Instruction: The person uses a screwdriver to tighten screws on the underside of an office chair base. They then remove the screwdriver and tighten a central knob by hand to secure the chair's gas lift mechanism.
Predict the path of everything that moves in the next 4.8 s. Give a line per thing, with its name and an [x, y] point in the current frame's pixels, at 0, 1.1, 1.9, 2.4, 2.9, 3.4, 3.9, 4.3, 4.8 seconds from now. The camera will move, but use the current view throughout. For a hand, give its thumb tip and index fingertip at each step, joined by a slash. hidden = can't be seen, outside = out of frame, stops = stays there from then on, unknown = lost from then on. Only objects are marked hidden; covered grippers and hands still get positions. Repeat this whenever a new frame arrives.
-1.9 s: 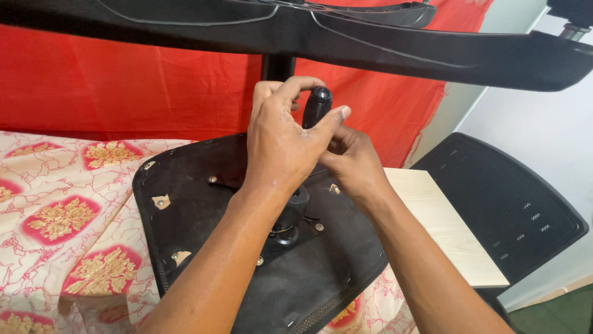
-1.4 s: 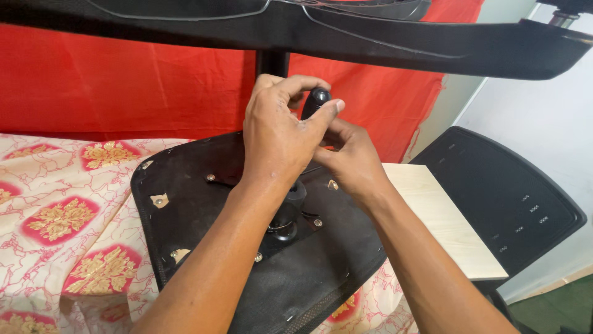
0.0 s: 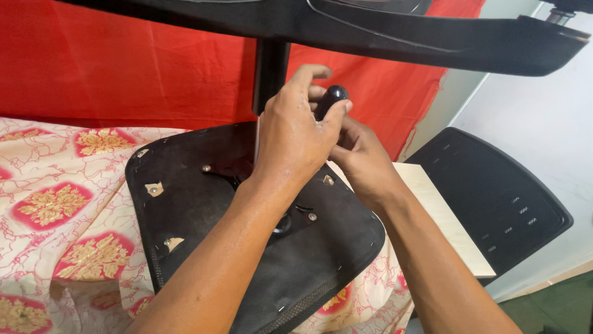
black-handled screwdriver: [327, 105] [321, 106] [344, 94] [321, 90] [313, 87] [309, 93] [319, 106] [339, 104] [335, 109]
left hand: [347, 104]/[328, 75] [349, 107]/[330, 79] [346, 108]/[344, 79] [328, 96]/[323, 66] [320, 88]/[315, 66] [321, 89]/[316, 65] [344, 111]/[325, 81] [345, 109]/[342, 80] [342, 95]/[349, 78]
right hand: [315, 144]/[308, 125] [310, 140]/[308, 137] [313, 124]/[303, 125] [313, 140]/[307, 120] [306, 129]/[305, 112] [303, 136]/[301, 118] [309, 132]/[308, 137] [318, 141]/[319, 142] [313, 130]/[310, 112]

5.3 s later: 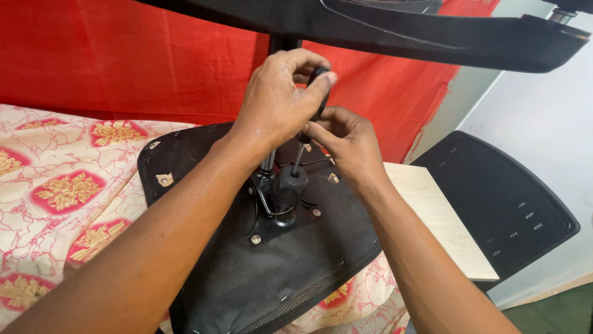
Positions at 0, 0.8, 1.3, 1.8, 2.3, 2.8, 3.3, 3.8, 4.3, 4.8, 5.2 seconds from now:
black-handled screwdriver: [313, 109] [316, 109] [315, 111] [316, 110] [315, 110] [311, 110] [311, 111] [311, 114] [312, 115] [322, 90] [326, 88]
left hand: [332, 75]/[325, 61] [321, 80]/[332, 68] [320, 83]/[327, 61] [333, 86]/[324, 70] [327, 89]/[322, 70] [327, 85]/[324, 73] [321, 83]/[322, 74] [326, 84]/[323, 74] [332, 95]/[312, 65] [340, 97]/[330, 89] [349, 93]/[327, 76]
right hand: [307, 125]/[308, 120] [311, 126]/[299, 108] [304, 126]/[302, 116] [307, 127]/[308, 116] [304, 128]/[307, 116] [300, 131]/[298, 118] [299, 128]/[296, 111] [296, 133]/[294, 121] [300, 135]/[298, 122] [305, 128]/[303, 114] [312, 138]/[313, 132]

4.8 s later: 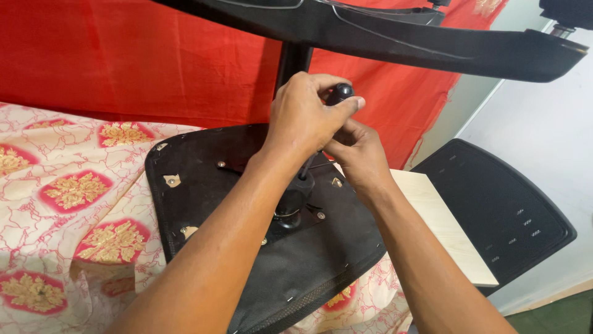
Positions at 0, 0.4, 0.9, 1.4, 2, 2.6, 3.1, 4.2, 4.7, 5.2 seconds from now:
left hand: [355, 106]/[344, 98] [363, 103]/[342, 85] [359, 109]/[344, 91] [359, 104]/[338, 84] [342, 102]/[324, 76] [350, 104]/[333, 75] [355, 104]/[343, 80] [345, 96]/[340, 77] [348, 94]/[342, 77] [346, 98]/[343, 79]
right hand: [318, 135]/[315, 120] [322, 144]/[323, 138] [320, 143]/[321, 142] [320, 138]/[322, 136] [316, 137]/[314, 131] [326, 136]/[317, 123] [322, 138]/[319, 128] [325, 136]/[326, 130] [324, 132]/[323, 126] [321, 137]/[318, 134]

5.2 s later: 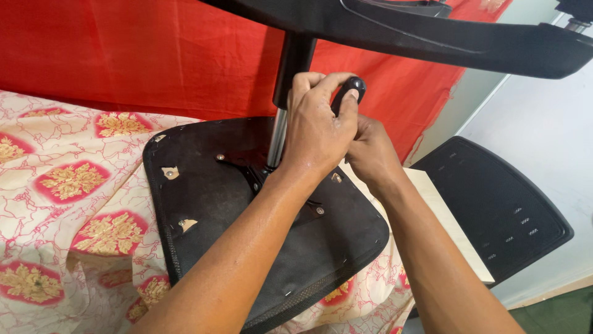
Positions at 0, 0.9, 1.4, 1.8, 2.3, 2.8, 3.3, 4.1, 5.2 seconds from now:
black-handled screwdriver: [343, 96] [336, 93] [334, 98] [344, 98] [344, 98] [330, 96] [325, 99] [320, 97] [345, 106]
left hand: [354, 95]/[351, 75] [351, 90]/[347, 77] [352, 95]/[344, 75] [361, 100]/[337, 74] [360, 101]/[341, 76] [352, 97]/[338, 72] [349, 100]/[333, 74] [328, 107]/[326, 82] [363, 106]/[355, 86]
right hand: [328, 135]/[324, 131] [323, 131]/[319, 115] [318, 132]/[315, 115] [326, 134]/[323, 114] [324, 132]/[324, 129] [322, 136]/[320, 127] [315, 132]/[312, 120] [312, 132]/[304, 112] [331, 136]/[323, 119]

